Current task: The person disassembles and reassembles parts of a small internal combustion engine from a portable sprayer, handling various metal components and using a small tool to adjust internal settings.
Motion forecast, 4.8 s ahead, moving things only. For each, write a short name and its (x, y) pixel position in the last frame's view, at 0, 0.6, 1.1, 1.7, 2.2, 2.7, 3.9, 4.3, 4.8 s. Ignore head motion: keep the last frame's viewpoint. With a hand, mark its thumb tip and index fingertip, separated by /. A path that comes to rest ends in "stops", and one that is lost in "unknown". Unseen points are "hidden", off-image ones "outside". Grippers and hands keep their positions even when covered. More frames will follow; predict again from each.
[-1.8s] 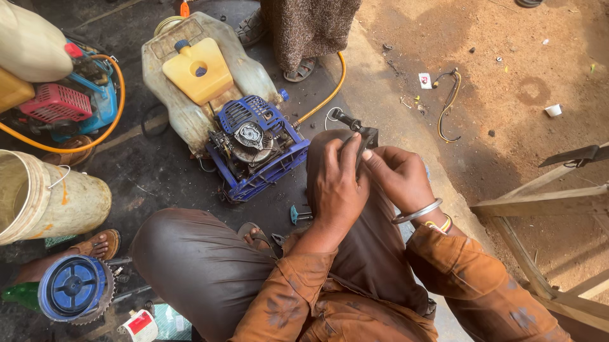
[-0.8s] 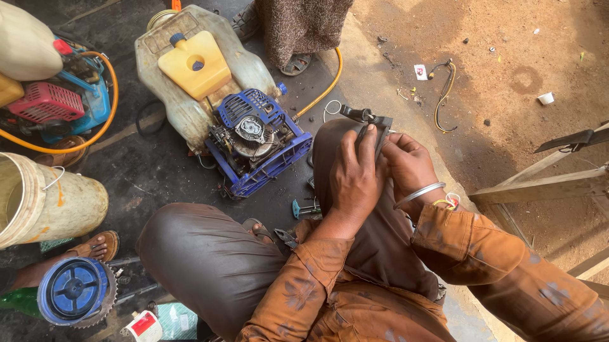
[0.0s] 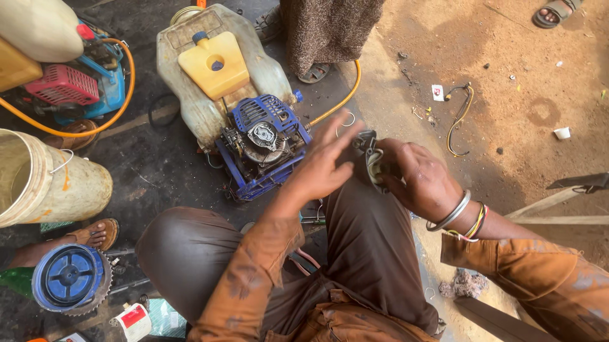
black recoil starter with pull handle: (376, 163) (387, 135) (374, 140) (351, 159) (329, 161) (89, 112) (217, 125) (240, 122) (243, 116)
left hand: (350, 164)/(360, 122) (319, 167)/(314, 158) (321, 168)/(303, 160) (332, 218)/(310, 122) (178, 184)/(157, 138) (213, 122)/(206, 112) (248, 143)/(251, 144) (258, 146)/(256, 151) (256, 147)/(259, 155)
right hand: (386, 179)/(381, 144) (382, 192)/(392, 138) (381, 202)/(394, 145) (368, 211)/(387, 142) (404, 162)/(392, 112) (275, 83)/(271, 95) (287, 143)/(269, 117) (289, 135)/(264, 106) (289, 137)/(259, 101)

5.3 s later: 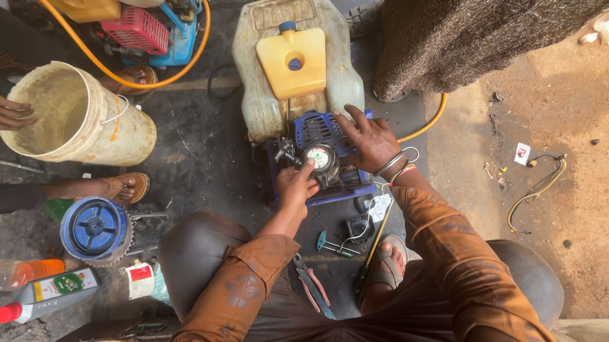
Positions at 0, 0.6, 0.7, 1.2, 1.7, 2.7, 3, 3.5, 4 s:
left hand: (313, 160)/(311, 167) (316, 157)/(309, 160) (317, 158)/(311, 160) (317, 162)/(318, 162) (296, 128)/(286, 124) (321, 178)/(311, 148) (260, 213)/(260, 185) (280, 242)/(273, 194) (280, 246)/(277, 199)
right hand: (350, 162)/(336, 111) (344, 180)/(330, 129) (329, 186)/(318, 133) (320, 175)/(321, 140) (320, 170)/(326, 136) (324, 157)/(339, 123) (398, 208)/(405, 203) (351, 237)/(347, 228) (347, 233)/(349, 226)

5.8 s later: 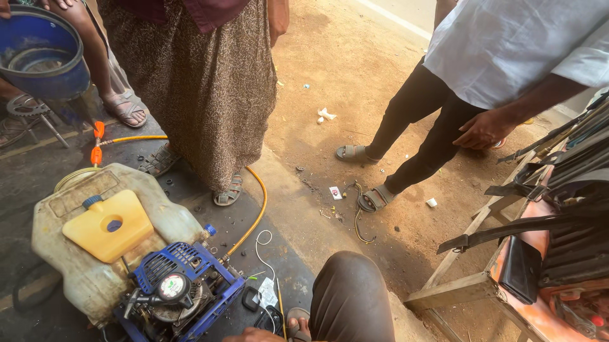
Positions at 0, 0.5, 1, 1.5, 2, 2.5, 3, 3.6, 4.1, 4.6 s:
black recoil starter with pull handle: (172, 288) (172, 288) (172, 288) (176, 294) (184, 296) (188, 298) stops
small dark screw: hidden hidden (228, 241) (203, 266) (198, 281) hidden hidden hidden hidden hidden
right hand: outside (237, 282)/(225, 280) (239, 237)/(228, 235) (211, 260)/(205, 258) (206, 277)/(199, 276) (201, 284)/(195, 283) (203, 281)/(194, 280) (206, 283)/(198, 277) (170, 298)/(158, 286) (185, 271)/(177, 267)

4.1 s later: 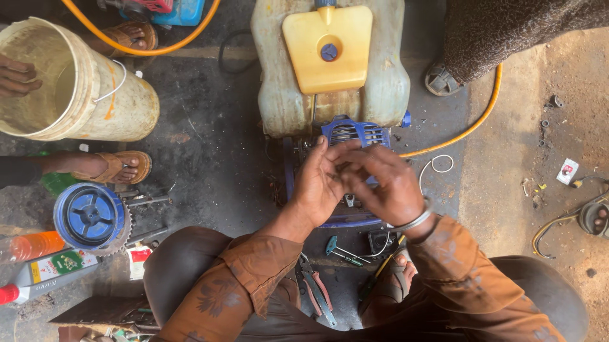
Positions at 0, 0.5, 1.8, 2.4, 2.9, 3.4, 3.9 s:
black recoil starter with pull handle: (349, 190) (349, 190) (349, 190) (345, 184) (345, 184) (348, 181) (346, 178)
left hand: (322, 139)/(358, 145) (331, 142)/(348, 137) (332, 149)/(336, 145) (327, 165)/(331, 166) (326, 165)/(331, 165) (333, 167)/(323, 161) (332, 158)/(323, 154)
right hand: (348, 180)/(347, 159) (377, 163)/(373, 152) (371, 171)/(366, 166) (350, 201)/(336, 162) (349, 202)/(337, 162) (350, 198)/(346, 163) (347, 196)/(338, 159)

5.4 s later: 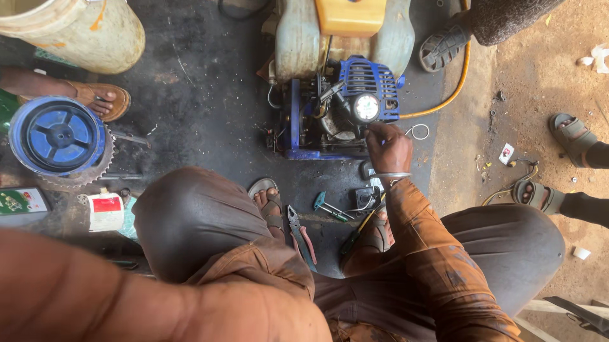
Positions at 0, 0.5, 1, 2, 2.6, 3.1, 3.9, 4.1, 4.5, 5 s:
black recoil starter with pull handle: (365, 107) (365, 107) (365, 107) hidden (379, 97) (379, 93) (361, 91) (361, 90) (361, 93) (362, 97)
teal T-handle wrench: (322, 201) (322, 201) (322, 194) (459, 91) (408, 92) (399, 96) (378, 102) (381, 99) (384, 100) hidden
right hand: (367, 130)/(370, 125) (362, 129)/(374, 139) (331, 200)/(330, 196) (422, 111)/(426, 102) (392, 104)/(395, 95) (385, 105)/(389, 103) (372, 107)/(377, 103) (373, 112)/(382, 104) (376, 117)/(389, 93) (389, 122)/(385, 109)

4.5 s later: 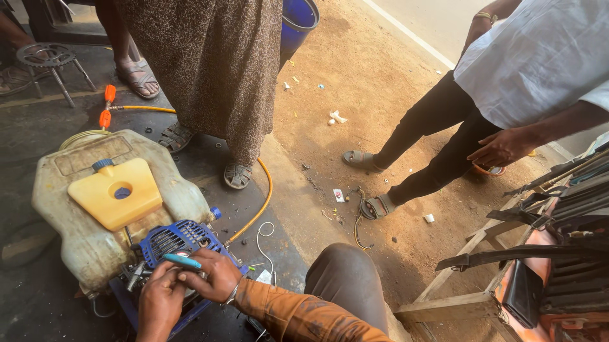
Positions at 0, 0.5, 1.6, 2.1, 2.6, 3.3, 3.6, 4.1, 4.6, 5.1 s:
black recoil starter with pull handle: (175, 263) (179, 263) (165, 279) (170, 265) (165, 267) (176, 261) (170, 267) (179, 257) (189, 250) (193, 251)
teal T-handle wrench: (182, 262) hidden (185, 285) (183, 261) (180, 267) (186, 269) (185, 273) (185, 269) (192, 264) (216, 201)
left hand: (185, 276)/(185, 266) (189, 276)/(185, 271) (186, 266)/(186, 257) (190, 274)/(187, 266) (187, 270)/(182, 265) (188, 271)/(187, 259) (185, 272)/(190, 260) (188, 274)/(188, 267) (196, 272)/(194, 268) (186, 256)/(187, 233)
right hand: (182, 280)/(182, 255) (192, 277)/(180, 271) (178, 282)/(172, 270) (191, 272)/(174, 251) (181, 272)/(190, 262) (182, 276)/(187, 268) (180, 284)/(183, 274) (176, 281)/(185, 272) (190, 270)/(190, 262) (206, 213)/(207, 212)

